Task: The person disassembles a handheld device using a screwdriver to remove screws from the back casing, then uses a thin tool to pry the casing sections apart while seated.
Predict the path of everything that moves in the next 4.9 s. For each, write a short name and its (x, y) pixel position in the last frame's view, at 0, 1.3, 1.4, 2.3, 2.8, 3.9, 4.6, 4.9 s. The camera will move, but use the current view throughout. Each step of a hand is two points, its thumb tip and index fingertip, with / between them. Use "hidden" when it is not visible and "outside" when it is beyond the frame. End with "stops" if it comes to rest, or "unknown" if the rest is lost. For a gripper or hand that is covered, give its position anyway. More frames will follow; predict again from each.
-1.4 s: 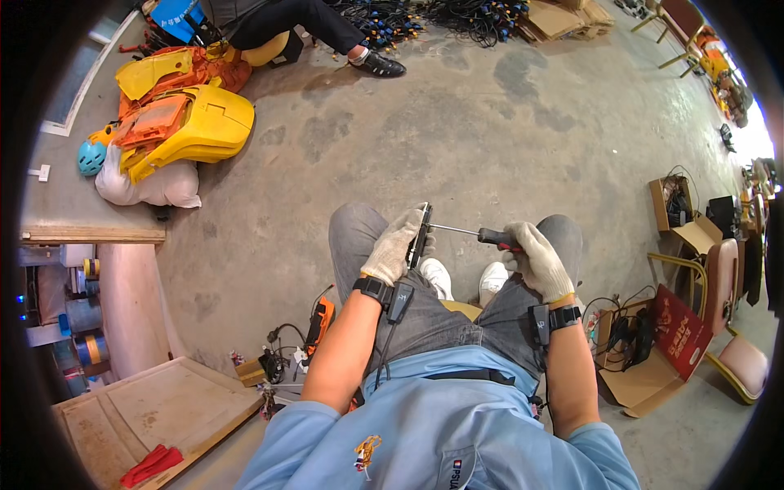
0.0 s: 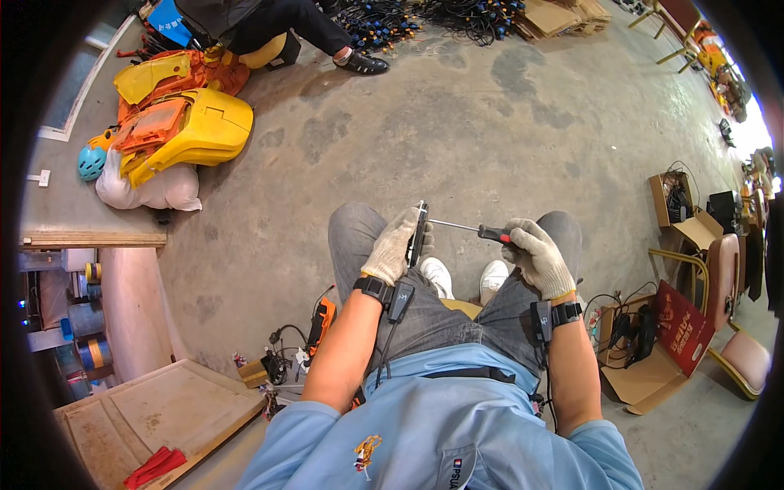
black and silver handheld device: (418, 234) (413, 225) (415, 225) (410, 221) (416, 223) (416, 223) (416, 218) (415, 215)
screwdriver with black and red handle: (481, 232) (481, 231) (482, 232) (487, 224) (483, 227) (467, 241) stops
left hand: (412, 211)/(425, 213) (397, 200)/(422, 208) (399, 199)/(424, 208) (389, 199)/(422, 202) (397, 205)/(423, 210) (397, 199)/(420, 211) (397, 194)/(416, 207) (397, 190)/(416, 202)
right hand: (517, 230)/(508, 225) (515, 230)/(507, 226) (514, 230)/(508, 226) (522, 225)/(515, 221) (521, 225)/(510, 222) (501, 239)/(491, 235) stops

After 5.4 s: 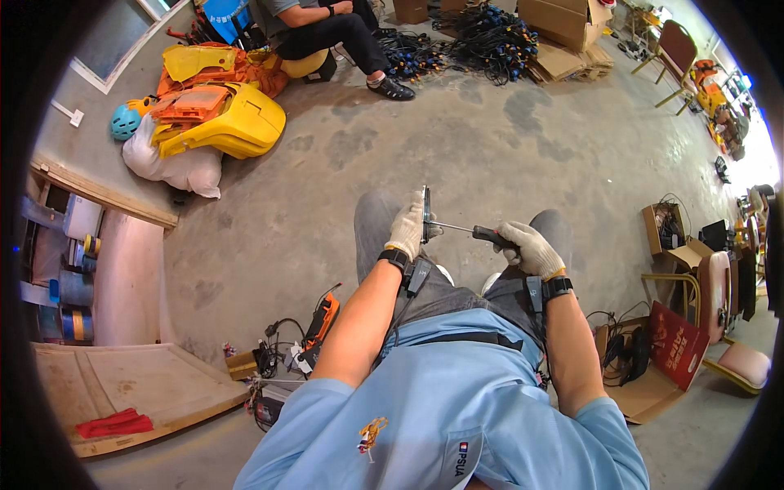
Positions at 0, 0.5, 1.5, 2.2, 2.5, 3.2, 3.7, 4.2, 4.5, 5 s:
left hand: (416, 188)/(428, 204) (416, 192)/(428, 211) (418, 189)/(431, 220) stops

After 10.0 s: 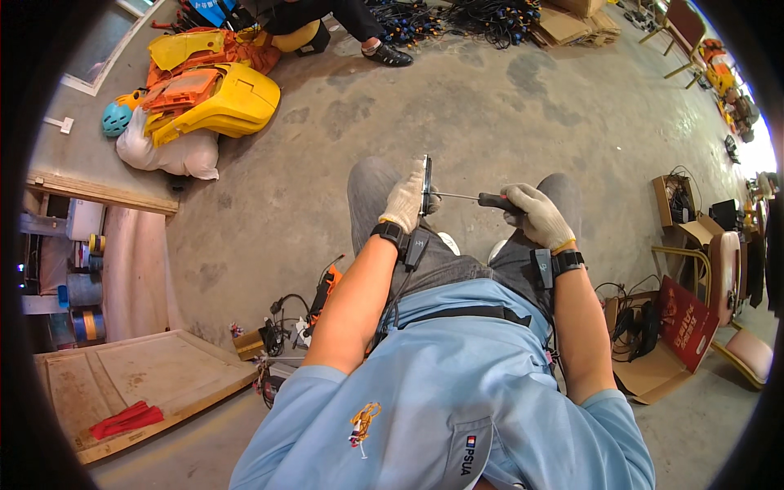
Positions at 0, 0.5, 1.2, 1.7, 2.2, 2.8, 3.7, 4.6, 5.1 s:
screwdriver with black and red handle: (480, 198) (485, 194) (488, 193) (487, 194) (490, 187) (492, 177) (478, 199) stops
right hand: (511, 190)/(503, 194) (519, 190)/(511, 185) (519, 188)/(511, 186) (518, 189)/(511, 186) (523, 185)/(516, 182) (526, 180)/(514, 181) (515, 188)/(502, 191) (512, 190)/(503, 204) (510, 190)/(501, 201)

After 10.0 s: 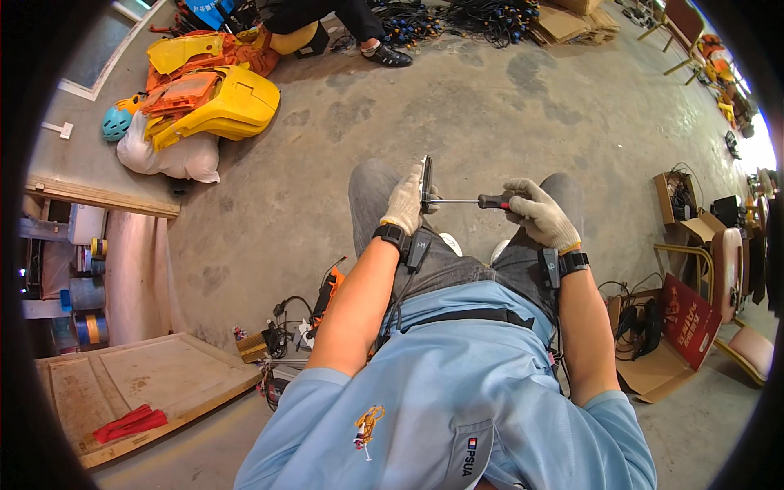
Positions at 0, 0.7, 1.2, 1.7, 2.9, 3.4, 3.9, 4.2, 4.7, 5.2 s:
right hand: (513, 189)/(504, 188) (509, 195)/(499, 203) (511, 193)/(501, 200) (508, 192)/(498, 203) (511, 209)/(503, 208) (514, 212)/(514, 226) (515, 198)/(503, 205) (516, 197)/(506, 197) stops

